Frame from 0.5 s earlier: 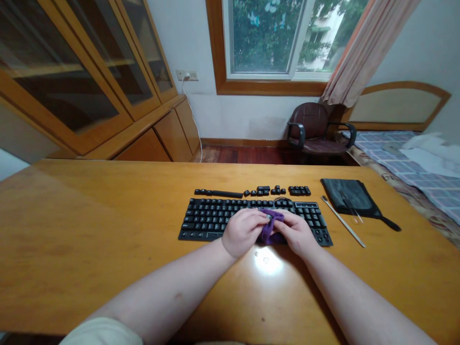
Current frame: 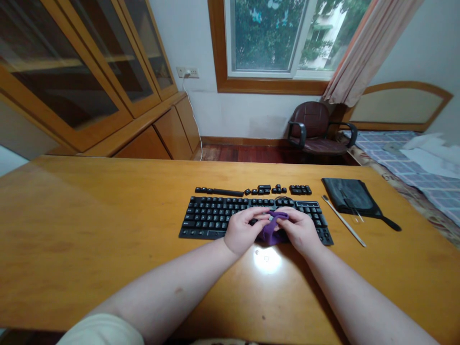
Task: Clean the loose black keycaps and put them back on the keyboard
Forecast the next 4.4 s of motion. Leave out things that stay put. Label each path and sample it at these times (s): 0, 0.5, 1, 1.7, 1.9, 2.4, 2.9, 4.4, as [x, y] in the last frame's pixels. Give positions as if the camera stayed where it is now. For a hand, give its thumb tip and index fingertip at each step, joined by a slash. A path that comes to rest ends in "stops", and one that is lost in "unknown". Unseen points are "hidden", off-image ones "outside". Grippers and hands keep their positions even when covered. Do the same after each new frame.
purple cleaning cloth: [271, 226] [273, 226] [271, 228] [271, 230] [269, 232] [271, 231] [272, 233] [277, 216]
small black keycap: [271, 217] [273, 216] [270, 214] [273, 217] [272, 220] [272, 220] [272, 221] [262, 207]
left hand: [267, 221]/[269, 210] [267, 222]/[269, 214] [265, 216]/[270, 210] [271, 222]/[268, 215] [272, 225]/[268, 219] [271, 224]/[269, 219] [269, 226]/[274, 225] [259, 211]/[263, 206]
right hand: [276, 219]/[274, 224] [277, 219]/[277, 218] [276, 219]/[276, 217] [274, 221]/[271, 215] [273, 224]/[271, 219] [275, 221]/[273, 221] [271, 225]/[270, 221] [293, 205]/[290, 204]

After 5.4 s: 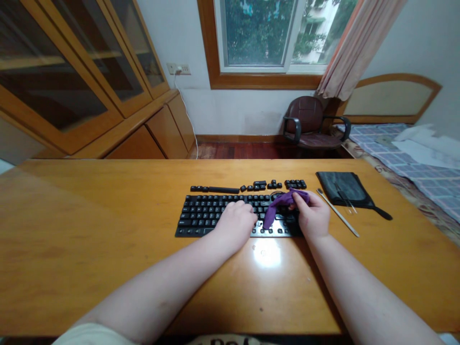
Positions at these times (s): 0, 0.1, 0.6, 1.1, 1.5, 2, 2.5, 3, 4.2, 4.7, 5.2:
purple cleaning cloth: [277, 204] [277, 204] [278, 205] [278, 204] [279, 203] [278, 203] [277, 205] [281, 208] [279, 210] [277, 212] [285, 212]
long black keycap: [259, 183] [259, 183] [259, 183] [259, 183] [259, 183] [261, 181] [268, 191] hidden [274, 207] [271, 206] [278, 214]
left hand: [254, 225]/[254, 227] [255, 232]/[255, 229] [256, 236]/[255, 229] [254, 179]/[253, 181] [261, 181]/[259, 181] [261, 179]/[259, 179] [267, 195]/[270, 192] [276, 209]/[278, 208] [267, 207]/[274, 203] [268, 204]/[267, 193] [274, 214]/[277, 200]
right hand: [295, 195]/[292, 193] [295, 194]/[292, 193] [294, 194]/[291, 195] [292, 197]/[289, 200] [292, 196]/[289, 200] [290, 197]/[287, 198] [286, 203]/[284, 199] [279, 209]/[278, 207] [281, 201]/[278, 200] [274, 209]/[272, 205] [278, 203]/[276, 203]

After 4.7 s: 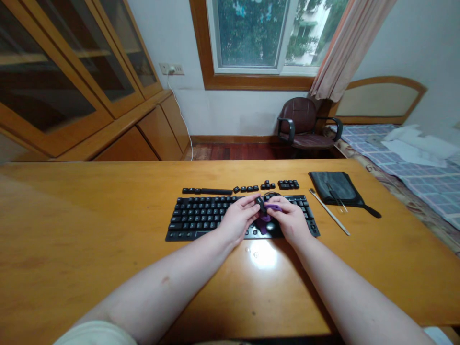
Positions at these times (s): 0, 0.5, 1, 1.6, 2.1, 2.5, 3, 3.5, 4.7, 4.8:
purple cleaning cloth: [269, 213] [277, 213] [276, 214] [275, 213] [269, 216] [273, 215] [272, 223] [281, 237] [278, 246] [278, 246]
long black keycap: [262, 207] [270, 215] [268, 218] [269, 215] [261, 206] [260, 203] [265, 206] [259, 218] [259, 224] [259, 224]
left hand: [260, 206]/[259, 194] [267, 215]/[269, 201] [267, 217]/[271, 202] [267, 214]/[267, 199] [265, 213]/[263, 202] [262, 206]/[257, 197] [263, 208]/[261, 203] [259, 209]/[263, 209] [252, 225]/[254, 224] [253, 225]/[253, 227]
right hand: [267, 210]/[264, 206] [270, 204]/[268, 204] [269, 206]/[268, 210] [271, 204]/[272, 204] [268, 211]/[267, 213] [274, 207]/[274, 213] [272, 212]/[267, 202] [269, 222]/[267, 218] [265, 228]/[265, 227] [265, 228]/[265, 227]

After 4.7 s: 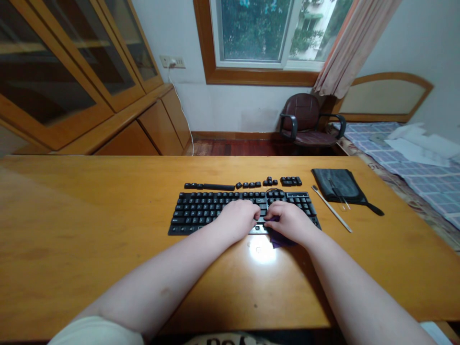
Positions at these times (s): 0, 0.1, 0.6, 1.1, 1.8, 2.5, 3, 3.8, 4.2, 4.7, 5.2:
purple cleaning cloth: [279, 241] [279, 241] [279, 241] [279, 241] [279, 241] [279, 241] [288, 238] [279, 225] [276, 224] [276, 220] [273, 223]
long black keycap: [261, 219] [262, 219] [259, 220] [254, 226] stops
small black keycap: [270, 178] [270, 178] [270, 178] [270, 178] [270, 178] [270, 178] [268, 167] [266, 198] stops
black keyboard: [244, 213] [244, 213] [244, 213] [244, 214] [234, 219] stops
left hand: [254, 221]/[256, 219] [255, 221]/[255, 223] [258, 241]/[257, 222] [260, 243]/[265, 197] [262, 210]/[257, 185] [266, 177]/[272, 177] [267, 171]/[268, 169] [268, 204]/[263, 198] [270, 206]/[263, 203] [270, 205]/[268, 195] [267, 203]/[269, 198]
right hand: [267, 224]/[267, 223] [267, 223]/[267, 223] [269, 225]/[267, 227] [292, 192]/[299, 189] [299, 191]/[300, 189] [286, 192]/[284, 190] [287, 199]/[281, 196] [271, 206]/[269, 198] [273, 204]/[271, 202] [278, 200]/[276, 199] [273, 203]/[271, 203]

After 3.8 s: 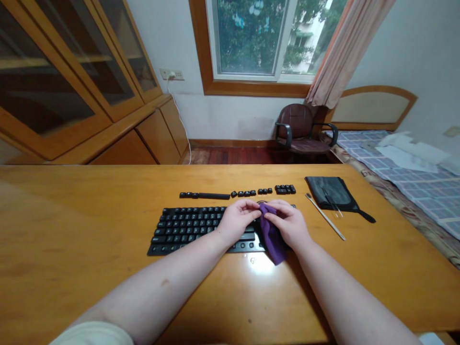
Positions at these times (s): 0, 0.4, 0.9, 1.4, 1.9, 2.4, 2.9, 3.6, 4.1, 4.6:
left hand: [263, 213]/[258, 207] [265, 215]/[258, 212] [264, 214]/[262, 204] [262, 212]/[263, 207] [262, 213]/[262, 208] [260, 216]/[265, 213] [261, 218]/[267, 214] [262, 215]/[263, 209] [262, 213]/[261, 205] [262, 214]/[262, 204]
right hand: [265, 215]/[264, 207] [268, 213]/[266, 211] [272, 208]/[270, 208] [268, 212]/[265, 212] [267, 212]/[265, 212] [268, 213]/[265, 213] [267, 211]/[264, 211] [268, 209]/[265, 208] [266, 211]/[265, 211] [275, 209]/[275, 207]

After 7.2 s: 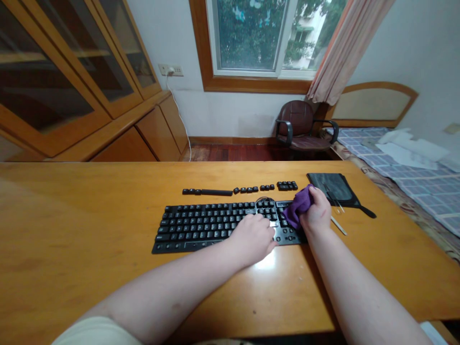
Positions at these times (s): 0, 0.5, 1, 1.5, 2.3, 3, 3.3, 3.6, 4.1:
purple cleaning cloth: [298, 207] [295, 213] [294, 215] [306, 206] [305, 205] [304, 205] [303, 205] [290, 200] [285, 210]
small black keycap: [280, 183] [280, 183] [280, 183] [280, 183] [277, 181] [278, 181] [277, 181] [273, 177] [266, 205]
left hand: [277, 247]/[273, 234] [270, 252]/[272, 209] [280, 239]/[282, 217] [272, 224]/[276, 216] [271, 222]/[274, 216] [270, 222]/[274, 214] [270, 222]/[275, 214] [266, 212]/[267, 196] [267, 211]/[269, 202]
right hand: [312, 189]/[309, 191] [305, 197]/[309, 190] [297, 190]/[297, 190] [283, 182]/[287, 181] [276, 181]/[281, 182] [278, 182]/[283, 183] [278, 182]/[281, 183] [274, 178]/[276, 180] [269, 207]/[269, 205]

